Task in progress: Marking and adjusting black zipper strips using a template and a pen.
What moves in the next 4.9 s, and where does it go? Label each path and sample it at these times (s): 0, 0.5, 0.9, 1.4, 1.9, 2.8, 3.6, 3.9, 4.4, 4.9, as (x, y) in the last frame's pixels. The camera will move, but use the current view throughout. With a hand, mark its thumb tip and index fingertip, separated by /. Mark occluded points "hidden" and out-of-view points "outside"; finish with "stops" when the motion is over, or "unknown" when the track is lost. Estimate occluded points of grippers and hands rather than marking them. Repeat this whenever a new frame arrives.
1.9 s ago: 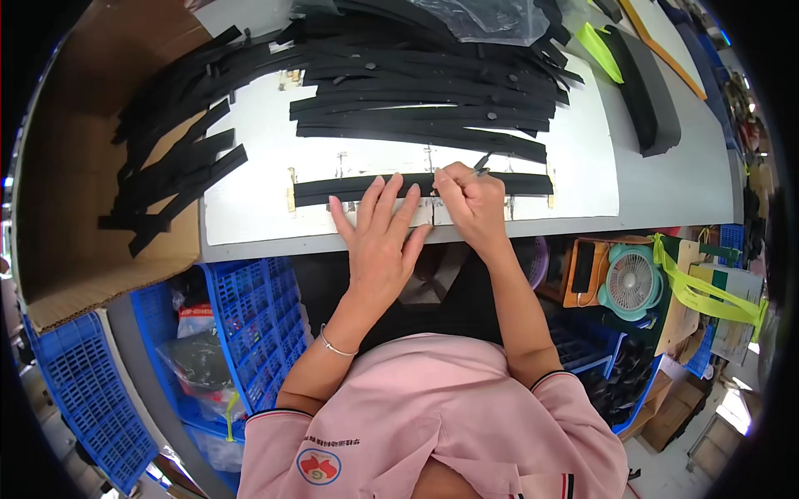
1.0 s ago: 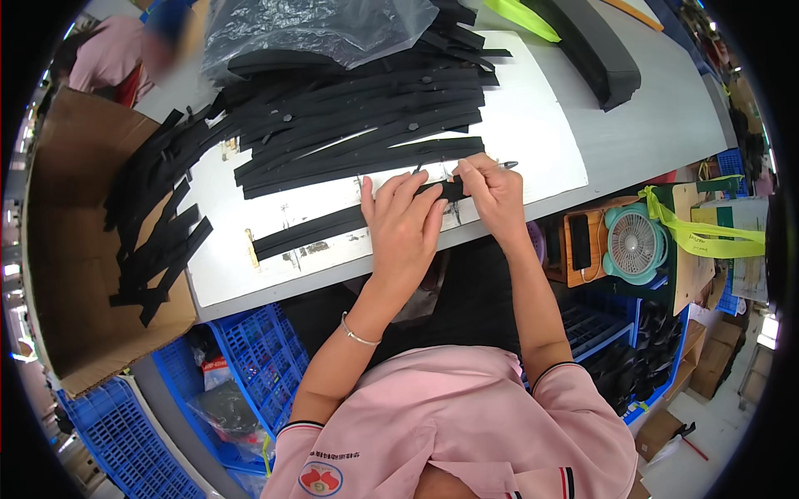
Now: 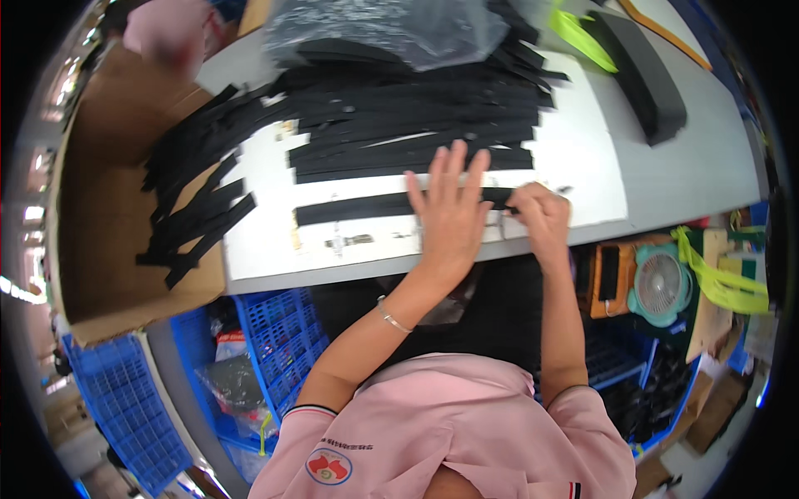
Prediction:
pen: (542, 197) (547, 190) (537, 194) (514, 196) (498, 227) (541, 230) (555, 222) (535, 192) (528, 193) (530, 197)
black zipper strip: (416, 203) (404, 159) stops
black zipper strip: (210, 236) (210, 236) (209, 240) (282, 237) (356, 213) (413, 202) (412, 209) stops
left hand: (484, 204)/(483, 158) (436, 170)/(417, 126) (251, 209)/(238, 198) (356, 205)/(350, 195) (480, 202)/(478, 189) (474, 227)/(468, 194) (470, 235)/(469, 207) stops
right hand: (518, 195)/(511, 202) (526, 178)/(515, 168) (510, 175)/(505, 156) (500, 176)/(492, 152) (492, 211)/(491, 188) (532, 211)/(531, 186) (528, 197)/(525, 181) (510, 185)/(508, 185) (505, 186)/(505, 186) (505, 191)/(504, 199)

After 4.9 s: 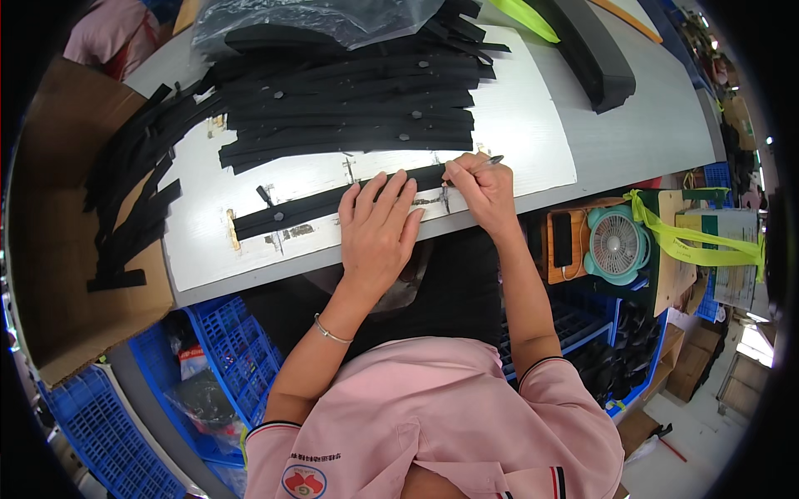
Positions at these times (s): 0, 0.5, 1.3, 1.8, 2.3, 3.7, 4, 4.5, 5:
pen: (474, 170) (484, 166) (394, 169) (394, 180) (405, 175) (304, 181) (299, 184) (300, 202) (343, 217)
left hand: (414, 212)/(411, 185) (366, 226)/(352, 197) (366, 226)/(353, 198) (365, 225)/(352, 197) (299, 232)/(271, 206) (303, 241)/(279, 218) stops
right hand: (448, 165)/(447, 174) (458, 162)/(452, 176) (366, 171)/(370, 177) (366, 182)/(370, 189) (376, 176)/(375, 188) (280, 197)/(284, 197) (277, 200)/(283, 198) (279, 217)/(285, 218) (311, 222)/(302, 213)

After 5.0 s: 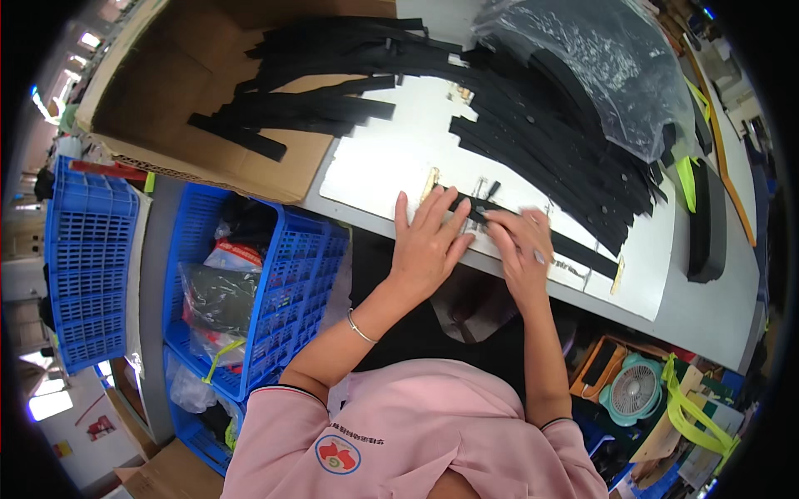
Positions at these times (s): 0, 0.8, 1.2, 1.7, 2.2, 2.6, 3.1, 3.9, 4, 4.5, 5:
pen: (524, 243) (556, 238) (564, 233) (545, 281) (586, 301) (596, 291) (510, 205) (502, 212) (500, 211) (572, 239) (564, 235)
black zipper strip: (529, 228) (545, 190) (551, 194) stops
black zipper strip: (318, 95) (318, 101) (351, 143) (493, 226) (530, 232) stops
left hand: (466, 239)/(465, 205) (356, 106)/(333, 91) (386, 148)/(376, 135) (498, 249)/(511, 217) (466, 246)/(462, 205) (460, 241)/(458, 199) (468, 243)/(462, 200) (468, 244)/(462, 201) (467, 244)/(461, 201) (461, 240)/(458, 200) (507, 267)/(509, 217)
right hand: (494, 229)/(495, 218) (554, 223)/(555, 196) (557, 215)/(563, 189) (537, 271)/(557, 248) (584, 283)/(600, 265) (588, 273)/(600, 254) (486, 196)/(483, 193) (476, 207)/(473, 208) (474, 208)/(472, 209) (556, 223)/(547, 229) (548, 220)/(545, 228)

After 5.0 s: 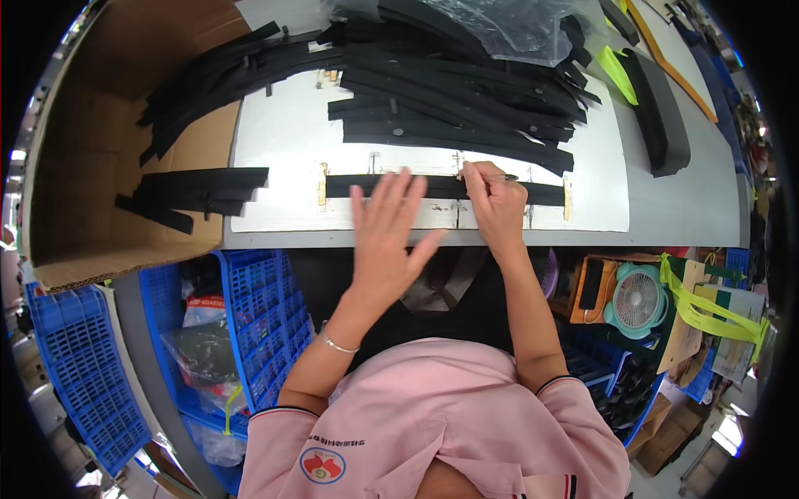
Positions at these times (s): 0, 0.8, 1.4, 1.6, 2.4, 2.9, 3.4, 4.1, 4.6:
pen: (489, 177) (479, 182) (565, 185) (558, 185) (548, 193) (573, 199) (575, 188) (564, 185) (501, 235)
black zipper strip: (447, 187) (447, 187) (447, 187) (447, 187) (447, 187) (452, 188) (460, 124) stops
black zipper strip: hidden hidden hidden hidden hidden hidden (199, 181) (218, 174) (417, 190)
left hand: (436, 232)/(417, 182) (444, 228)/(439, 193) (444, 224)/(441, 191) (498, 213)/(503, 190) (513, 201)/(515, 192) (516, 216)/(517, 187) (502, 162)/(510, 131) (269, 165)/(271, 154) (482, 194)/(489, 179)
right hand: (465, 168)/(466, 177) (459, 179)/(461, 193) (539, 173)/(533, 178) (537, 175)/(532, 182) (530, 184)/(527, 191) (553, 187)/(548, 192) (552, 174)/(546, 176) (541, 172)/(537, 172) (492, 219)/(501, 200)

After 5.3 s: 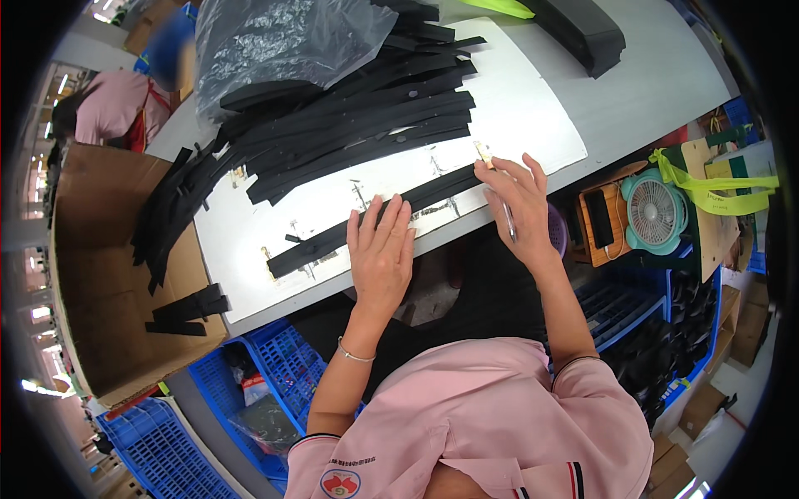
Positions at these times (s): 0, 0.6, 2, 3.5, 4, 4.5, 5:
pen: (506, 210) (474, 165) (487, 165) (402, 197) (411, 193) (415, 189) (320, 211)
left hand: (409, 231)/(406, 204) (408, 231)/(407, 206) (375, 251)/(362, 228) (376, 250)/(361, 225) (357, 257)/(314, 231) (339, 271)/(304, 250) (339, 268)/(310, 248)
right hand: (483, 193)/(479, 172) (447, 170)/(450, 172) (457, 171)/(458, 181) (379, 212)/(388, 214) (384, 203)/(387, 209) (386, 201)/(389, 205) (302, 232)/(310, 231)

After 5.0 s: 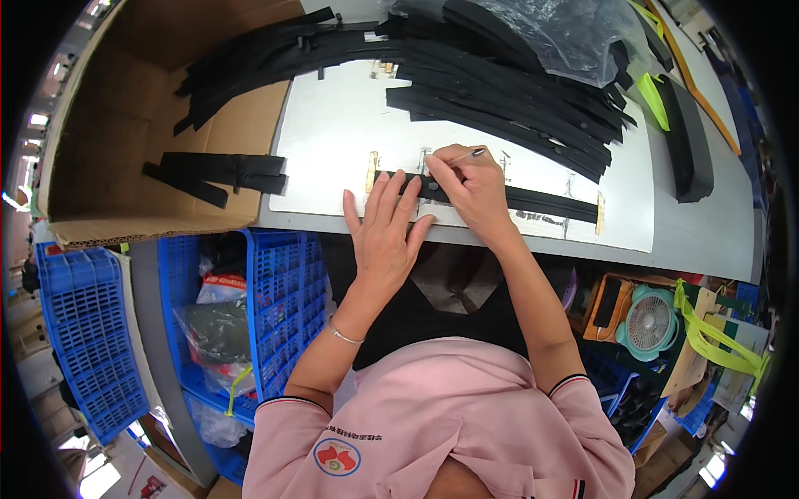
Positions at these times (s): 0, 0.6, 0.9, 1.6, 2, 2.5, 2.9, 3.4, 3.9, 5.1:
pen: (459, 157) (447, 166) (447, 176) (512, 240) (527, 181) (535, 246) (548, 248) (582, 253) (597, 208) (581, 208)
black zipper strip: (493, 196) (493, 196) (493, 196) (487, 194) (503, 133) (494, 149) stops
black zipper strip: hidden hidden hidden (223, 168) (217, 158) (362, 173) (474, 193) (499, 198) (493, 196) (493, 196)
left hand: (426, 219)/(415, 183) (427, 219)/(413, 184) (425, 220)/(411, 185) (337, 212)/(333, 172) (256, 175)/(255, 153) (426, 180)/(433, 166) (515, 217)/(527, 200) (540, 215)/(546, 201) (546, 213)/(551, 204) (545, 212)/(554, 201)
right hand: (430, 164)/(433, 168) (425, 166)/(428, 167) (420, 185)/(423, 186) (484, 213)/(485, 193) (514, 171)/(513, 140) (521, 231)/(534, 205) (530, 241)/(549, 214) (571, 238)/(584, 216) (576, 196)/(573, 193) (567, 201)/(562, 208)

